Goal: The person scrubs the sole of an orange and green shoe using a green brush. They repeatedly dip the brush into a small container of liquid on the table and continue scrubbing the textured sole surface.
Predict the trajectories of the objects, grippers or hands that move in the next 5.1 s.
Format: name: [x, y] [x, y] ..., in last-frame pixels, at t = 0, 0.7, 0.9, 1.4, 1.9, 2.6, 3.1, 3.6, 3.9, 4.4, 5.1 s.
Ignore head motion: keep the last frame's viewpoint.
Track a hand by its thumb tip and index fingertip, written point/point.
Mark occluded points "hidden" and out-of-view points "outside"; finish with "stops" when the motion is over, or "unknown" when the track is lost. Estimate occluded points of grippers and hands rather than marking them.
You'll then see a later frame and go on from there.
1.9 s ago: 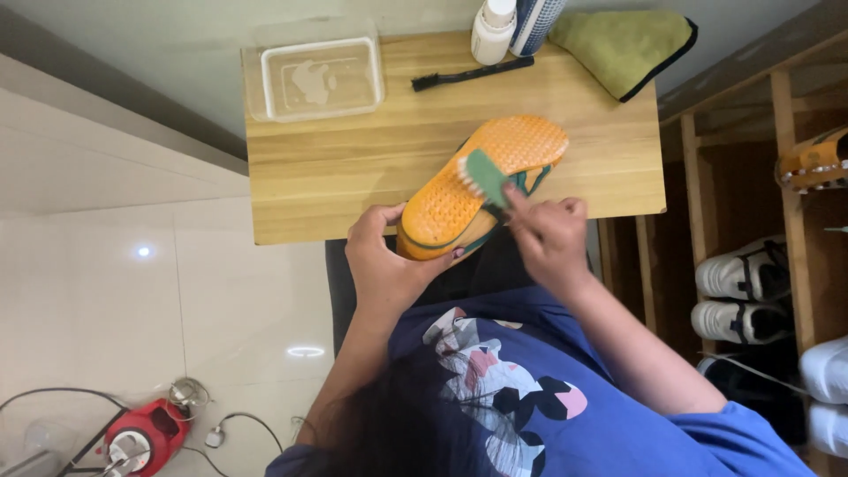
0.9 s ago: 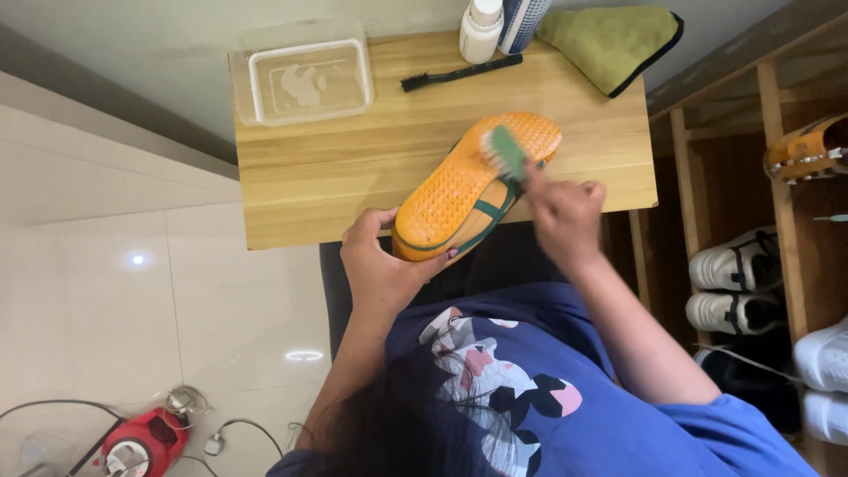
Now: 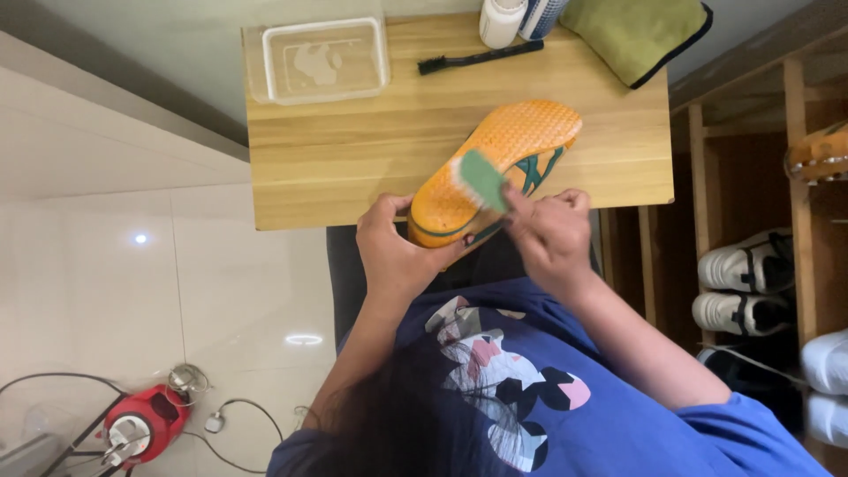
green brush with white bristles: [488, 187] [583, 126] [580, 131] [592, 128] [592, 133] [571, 130] [575, 134] [582, 134] [574, 131] [582, 135] [581, 128]
left hand: [466, 239]/[414, 201] [458, 248]/[410, 204] [447, 248]/[402, 201] [448, 251]/[402, 201] [445, 244]/[405, 199] stops
right hand: [505, 216]/[503, 192] [591, 153]/[593, 129] [591, 161]/[591, 136] [603, 154]/[605, 130] [605, 155]/[604, 135] [584, 152]/[584, 133] [585, 154]/[587, 137] [593, 155]/[593, 138] [586, 154]/[585, 136] [591, 157]/[591, 140] [593, 149]/[591, 132]

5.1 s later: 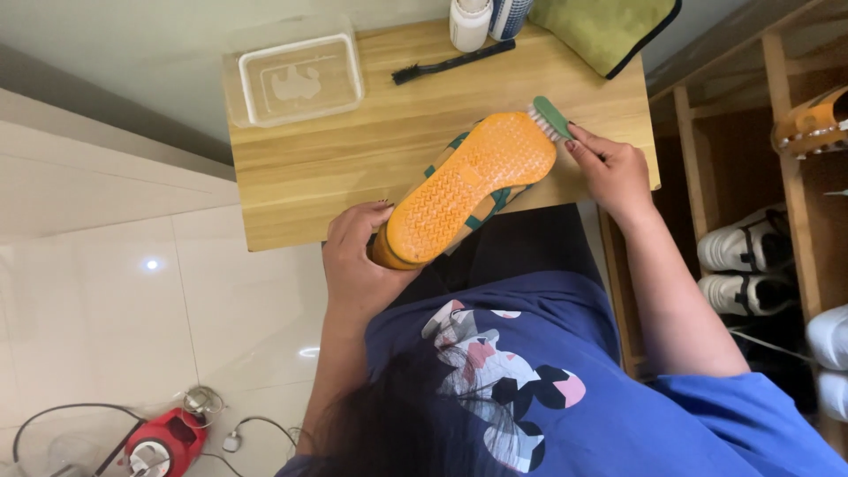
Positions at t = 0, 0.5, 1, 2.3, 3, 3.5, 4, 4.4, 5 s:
orange shoe with green stripes: [465, 188] [465, 187] [463, 188] [462, 188] [462, 190] [460, 190] [440, 200] [421, 205] [429, 204]
green brush with white bristles: [556, 125] [561, 127] [558, 128] [577, 143] [570, 160] [546, 137] [372, 64] [327, 59] [331, 49]
left hand: [428, 249]/[393, 215] [429, 248]/[393, 214] [429, 248]/[392, 213] [426, 247]/[392, 213] [425, 250]/[389, 215] [424, 249]/[390, 215] [410, 258]/[374, 227] stops
right hand: [571, 144]/[567, 128] [576, 147]/[571, 131] [575, 146]/[570, 130] [595, 162]/[591, 146] [587, 186]/[585, 168] [561, 159]/[559, 140] [394, 71]/[382, 51] [339, 55]/[346, 64] [346, 49]/[364, 62]

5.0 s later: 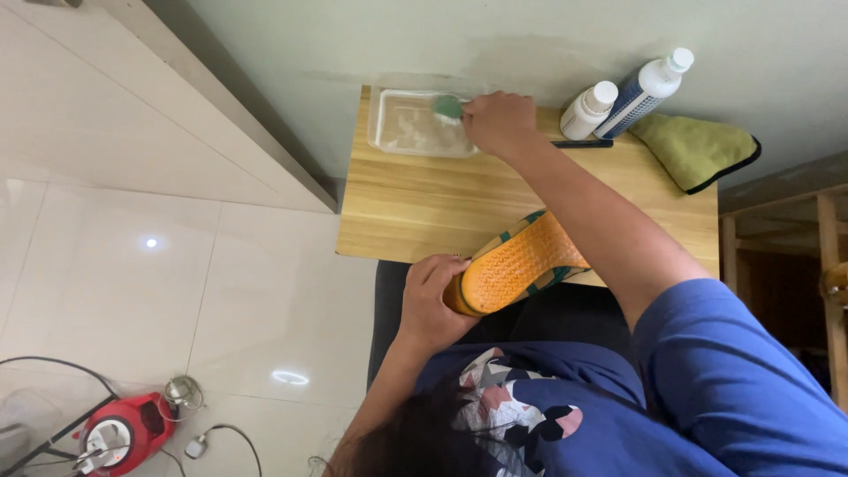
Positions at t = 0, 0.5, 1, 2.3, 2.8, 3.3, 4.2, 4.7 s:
orange shoe with green stripes: [525, 258] [527, 256] [531, 257] [530, 258] [541, 262] [558, 256] stops
green brush with white bristles: [454, 109] [470, 133] [480, 127] [472, 137] [505, 139] [636, 246] [643, 244] [628, 227]
left hand: [486, 298]/[468, 267] [486, 300]/[466, 266] [491, 303]/[470, 267] [494, 304]/[470, 268] [500, 306]/[476, 272] [504, 297]/[490, 264] stops
right hand: [469, 112]/[476, 126] [498, 141]/[477, 125] [505, 139]/[488, 118] [505, 148]/[479, 130] [535, 159]/[515, 136] [651, 273]/[652, 253] [656, 270]/[654, 250] [640, 251]/[638, 233]

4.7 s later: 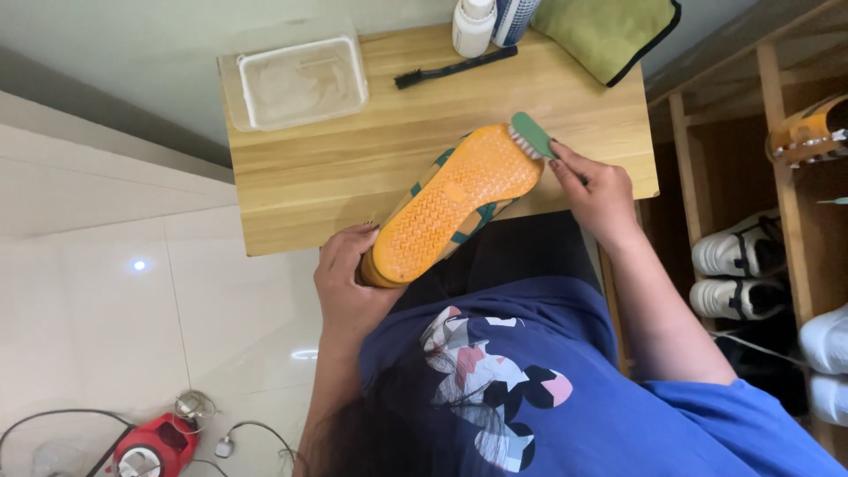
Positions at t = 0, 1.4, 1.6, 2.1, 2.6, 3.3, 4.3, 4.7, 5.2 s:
green brush with white bristles: [538, 140] [568, 160] [562, 167] [566, 168] [566, 166] [534, 143] [570, 150] [560, 174] [531, 218]
left hand: [412, 262]/[378, 235] [411, 253]/[378, 225] [404, 253]/[369, 226] [402, 256]/[364, 228] [406, 262]/[363, 228] [402, 254]/[371, 232] [413, 252]/[421, 268] [417, 254]/[429, 268] [421, 256]/[434, 271]
right hand: [555, 164]/[550, 144] [588, 183]/[582, 165] [582, 191]/[577, 171] [587, 191]/[578, 172] [585, 189]/[578, 170] [556, 164]/[547, 142] [595, 175]/[589, 152] [590, 202]/[578, 176] [565, 240]/[547, 215]

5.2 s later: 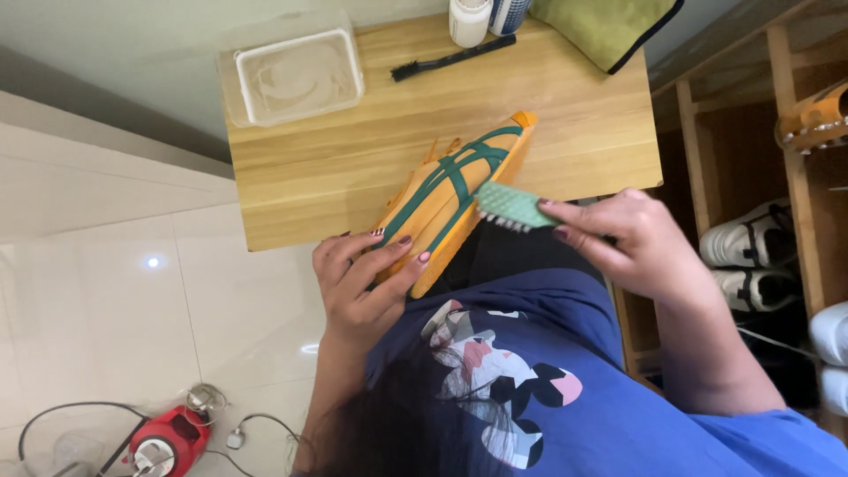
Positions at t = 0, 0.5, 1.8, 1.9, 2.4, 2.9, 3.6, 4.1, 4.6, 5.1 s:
green brush with white bristles: [525, 211] [517, 224] [572, 144] [571, 136] [568, 138] [566, 135] [540, 155] [515, 155] [524, 149] [518, 143]
left hand: [413, 250]/[425, 265] [424, 256]/[433, 268] [429, 264]/[448, 274] [423, 262]/[446, 273] [429, 264]/[442, 270] [422, 258]/[438, 268] [412, 255]/[425, 257] [420, 253]/[400, 242] [417, 254]/[388, 237] [420, 253]/[388, 239]
right hand: [560, 233]/[541, 208] [556, 250]/[535, 221] [597, 171]/[590, 148] [592, 161]/[588, 138] [591, 161]/[581, 139] [588, 156]/[580, 137] [560, 183]/[554, 157] [536, 185]/[526, 158] [544, 176]/[536, 152] [538, 170]/[531, 146]

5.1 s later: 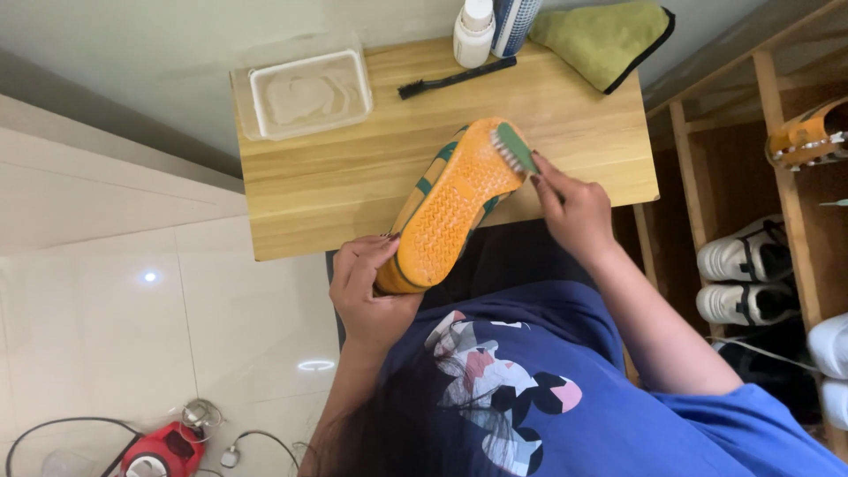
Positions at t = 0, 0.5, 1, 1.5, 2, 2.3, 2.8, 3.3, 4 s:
green brush with white bristles: [519, 155] [491, 174] [506, 186] [515, 175] [489, 218] [470, 234] [476, 229] [471, 243] [512, 181]
right hand: [539, 181]/[532, 158] [518, 201]/[503, 186] [538, 213]/[528, 193] [545, 203]/[531, 182] [520, 244]/[508, 222] [508, 259]/[495, 244] [522, 258]/[500, 235] [512, 262]/[494, 240] [534, 208]/[523, 186]

